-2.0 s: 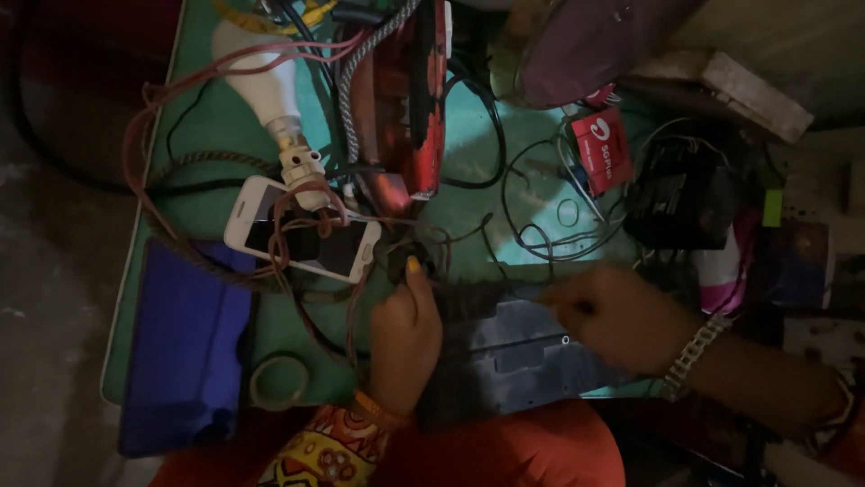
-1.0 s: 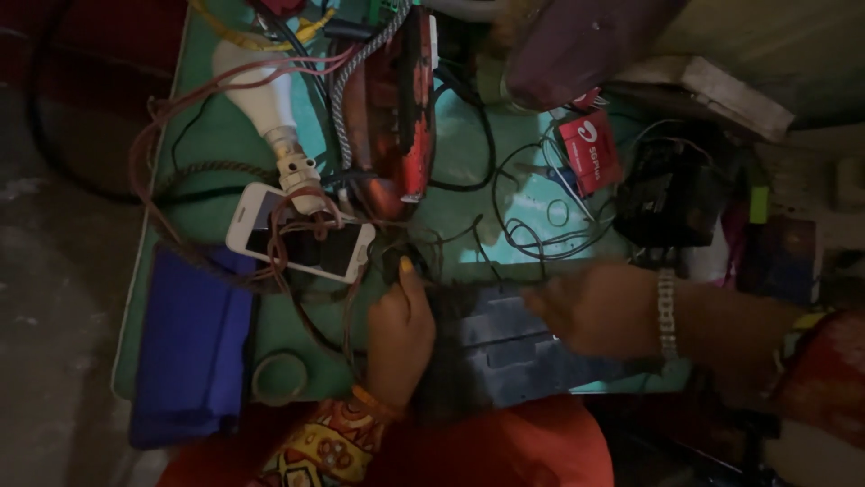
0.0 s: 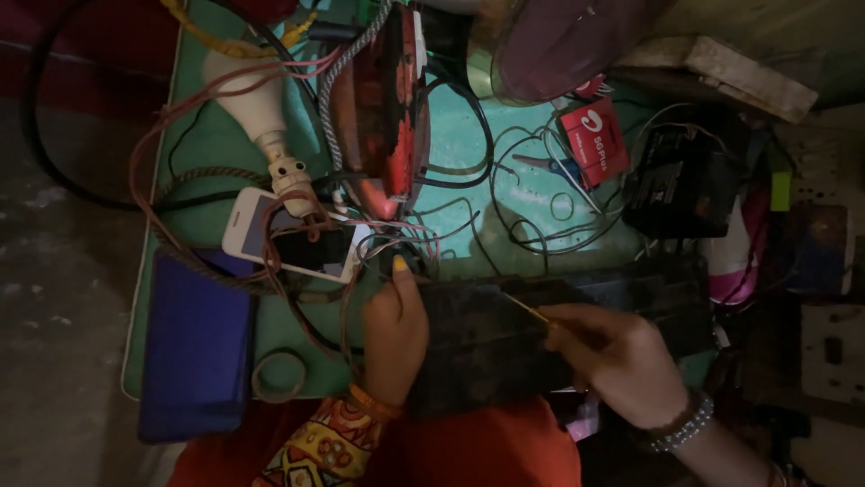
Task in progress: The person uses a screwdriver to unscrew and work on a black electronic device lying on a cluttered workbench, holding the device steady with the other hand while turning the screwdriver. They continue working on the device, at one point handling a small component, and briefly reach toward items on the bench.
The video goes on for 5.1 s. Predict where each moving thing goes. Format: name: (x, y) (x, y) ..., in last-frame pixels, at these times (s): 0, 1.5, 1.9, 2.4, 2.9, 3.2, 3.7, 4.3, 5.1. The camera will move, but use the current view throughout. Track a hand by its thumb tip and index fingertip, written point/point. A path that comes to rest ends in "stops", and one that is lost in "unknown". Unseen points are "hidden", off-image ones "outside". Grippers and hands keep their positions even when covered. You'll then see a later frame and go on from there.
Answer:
right hand: (559, 337)/(545, 310) (547, 302)/(531, 291) (552, 305)/(531, 287) (560, 300)/(540, 285) (556, 318)/(548, 302) (545, 316)/(538, 294) (532, 285)/(531, 290) (520, 278)/(523, 278) (563, 289)/(545, 272)

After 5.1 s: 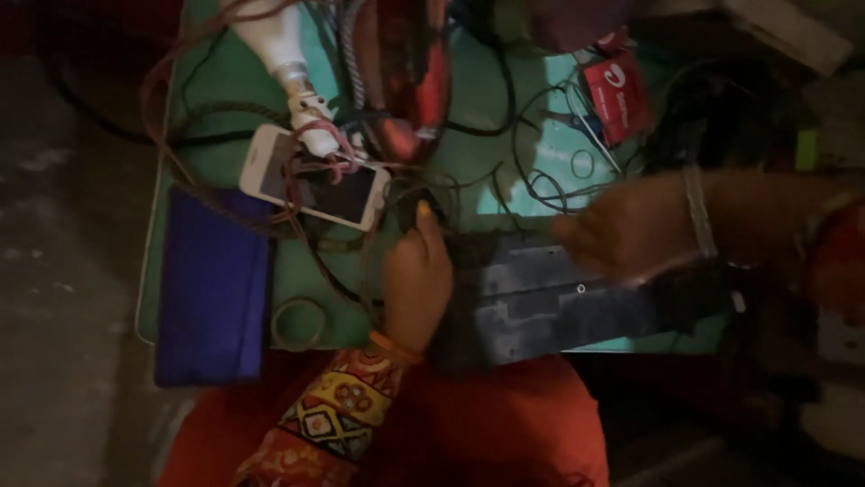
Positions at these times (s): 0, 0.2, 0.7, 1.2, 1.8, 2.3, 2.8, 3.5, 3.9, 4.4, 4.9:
yellow-handled screwdriver: hidden hidden hidden (787, 294) (655, 286) (624, 307) (609, 297) (596, 260) (592, 235) hidden hidden
left hand: (430, 215)/(436, 266) (438, 220)/(436, 263) (478, 233)/(473, 239) (497, 250)/(453, 291) (551, 285)/(526, 236) (547, 273)/(521, 230) (550, 269)/(523, 228) (543, 269)/(511, 240) (544, 271)/(516, 227) (538, 266)/(514, 227) (534, 262)/(512, 236)
right hand: (594, 244)/(576, 226) (580, 259)/(564, 254) (790, 336)/(767, 334) (782, 342)/(776, 354) (667, 294)/(675, 287) (631, 316)/(634, 306) (615, 299)/(626, 297) (595, 259)/(617, 252) (587, 239)/(621, 280) (596, 269)/(597, 254) (564, 238)/(591, 252)

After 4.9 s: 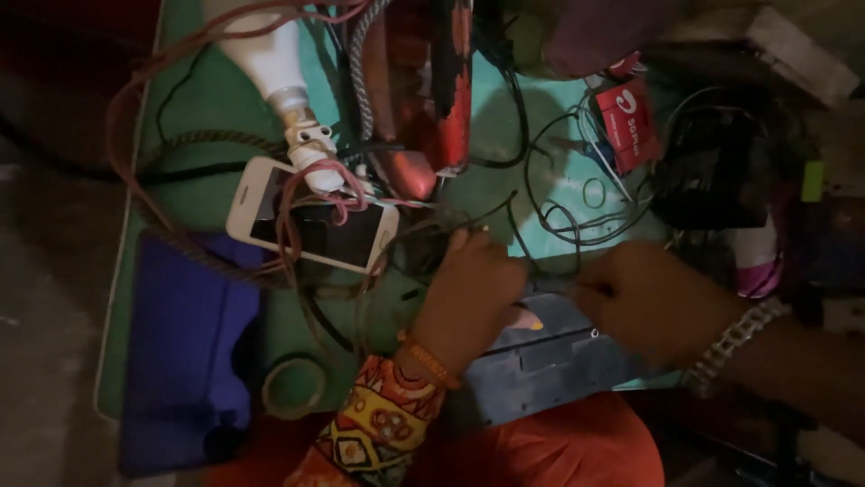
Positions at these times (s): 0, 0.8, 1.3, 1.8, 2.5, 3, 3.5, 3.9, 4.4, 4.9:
yellow-handled screwdriver: hidden hidden (600, 319) (598, 316) (589, 294) (598, 285) hidden hidden hidden (627, 307)
left hand: (532, 324)/(508, 294) (531, 335)/(503, 294) (534, 332)/(507, 282) (538, 330)/(507, 283) (527, 331)/(505, 299) (534, 326)/(509, 298) (533, 327)/(506, 297) (538, 327)/(511, 296) (542, 330)/(521, 286) (549, 323)/(517, 281)
right hand: (565, 299)/(592, 312) (594, 330)/(581, 305) (611, 325)/(599, 319) (592, 325)/(590, 312) (579, 304)/(571, 296) (577, 301)/(571, 291) (586, 302)/(572, 288) (613, 313)/(583, 285) (616, 313)/(604, 292) (632, 321)/(609, 295)

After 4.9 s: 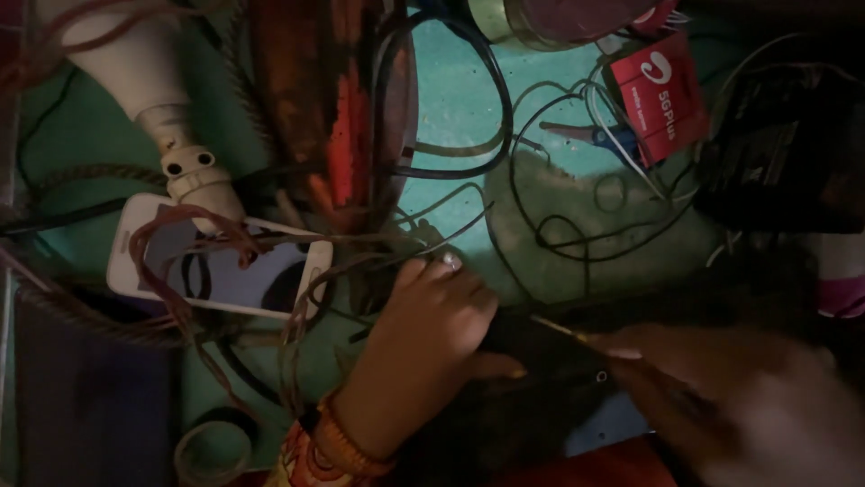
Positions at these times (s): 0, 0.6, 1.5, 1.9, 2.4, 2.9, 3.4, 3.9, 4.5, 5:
yellow-handled screwdriver: (624, 360) (602, 355) (582, 326) (639, 314) (732, 294) (833, 273) (723, 313) (660, 348) (626, 371) (616, 394)
left hand: (519, 379)/(480, 322) (524, 377)/(484, 317) (512, 370)/(480, 321) (502, 373)/(475, 329) (508, 378)/(488, 324) (536, 379)/(496, 306) (537, 372)/(497, 316) (537, 370)/(508, 313) (536, 370)/(506, 314) (534, 371)/(500, 322)
right hand: (631, 380)/(600, 342) (602, 372)/(593, 357) (584, 347)/(583, 351) (588, 353)/(573, 338) (606, 390)/(569, 350) (833, 343)/(829, 310) (787, 318)/(788, 310) (670, 349)/(699, 329) (617, 378)/(629, 354) (602, 392)/(621, 380)

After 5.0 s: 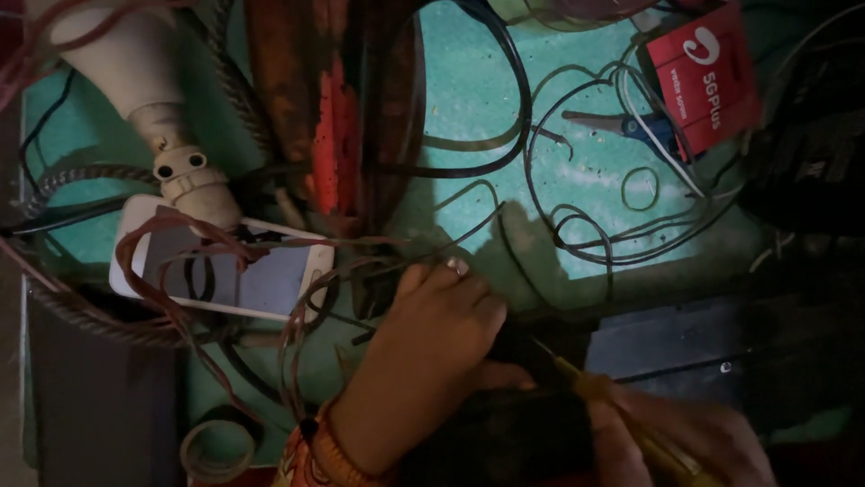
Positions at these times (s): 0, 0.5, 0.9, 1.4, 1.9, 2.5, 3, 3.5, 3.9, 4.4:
yellow-handled screwdriver: (619, 415) (638, 418) (640, 403) (644, 403) (616, 423) (653, 377) (632, 385) (644, 380) (639, 375) (624, 365)
left hand: (522, 386)/(489, 331) (522, 387)/(488, 330) (522, 390)/(493, 331) (522, 388)/(496, 326) (524, 392)/(491, 334) (525, 390)/(503, 319) (529, 358)/(500, 325) (556, 363)/(572, 340) (544, 344)/(574, 334) (537, 345)/(559, 341)
right hand: (604, 412)/(626, 401) (636, 392)/(631, 371) (666, 437)/(639, 381) (627, 402)/(642, 390) (624, 423)/(629, 402) (614, 378)/(638, 364) (604, 386)/(640, 369) (598, 362)/(640, 361) (587, 373)/(627, 352) (612, 364)/(657, 352)

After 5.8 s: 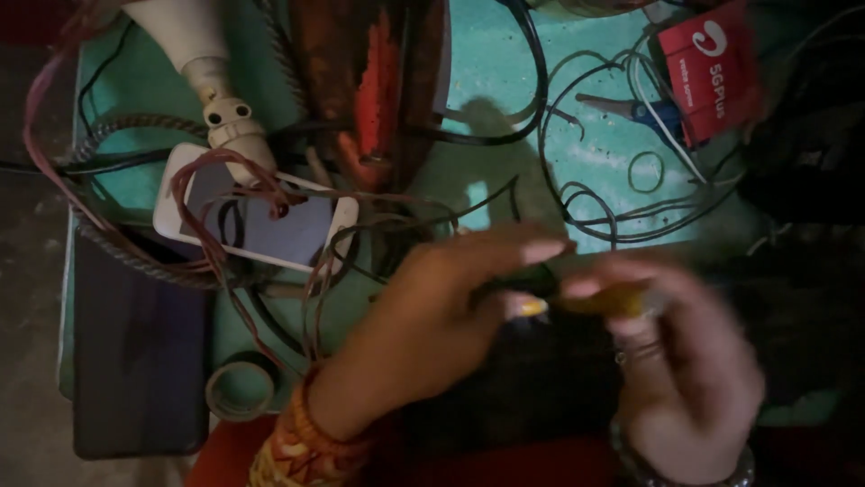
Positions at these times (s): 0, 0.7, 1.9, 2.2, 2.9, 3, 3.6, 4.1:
yellow-handled screwdriver: (605, 300) (664, 305) (615, 307) (617, 309) (616, 300) (613, 308) (606, 317) (605, 311)
left hand: (527, 311)/(564, 251) (522, 264)/(533, 209) (564, 299)/(604, 289) (541, 296)/(595, 295) (571, 320)/(605, 276) (572, 328)/(595, 303) (564, 306)/(614, 289) (553, 294)/(607, 291)
right hand: (609, 309)/(614, 267) (713, 332)/(755, 305) (636, 328)/(663, 296) (633, 327)/(662, 294) (655, 355)/(655, 295) (645, 357)/(657, 287) (622, 338)/(657, 294) (628, 329)/(646, 293)

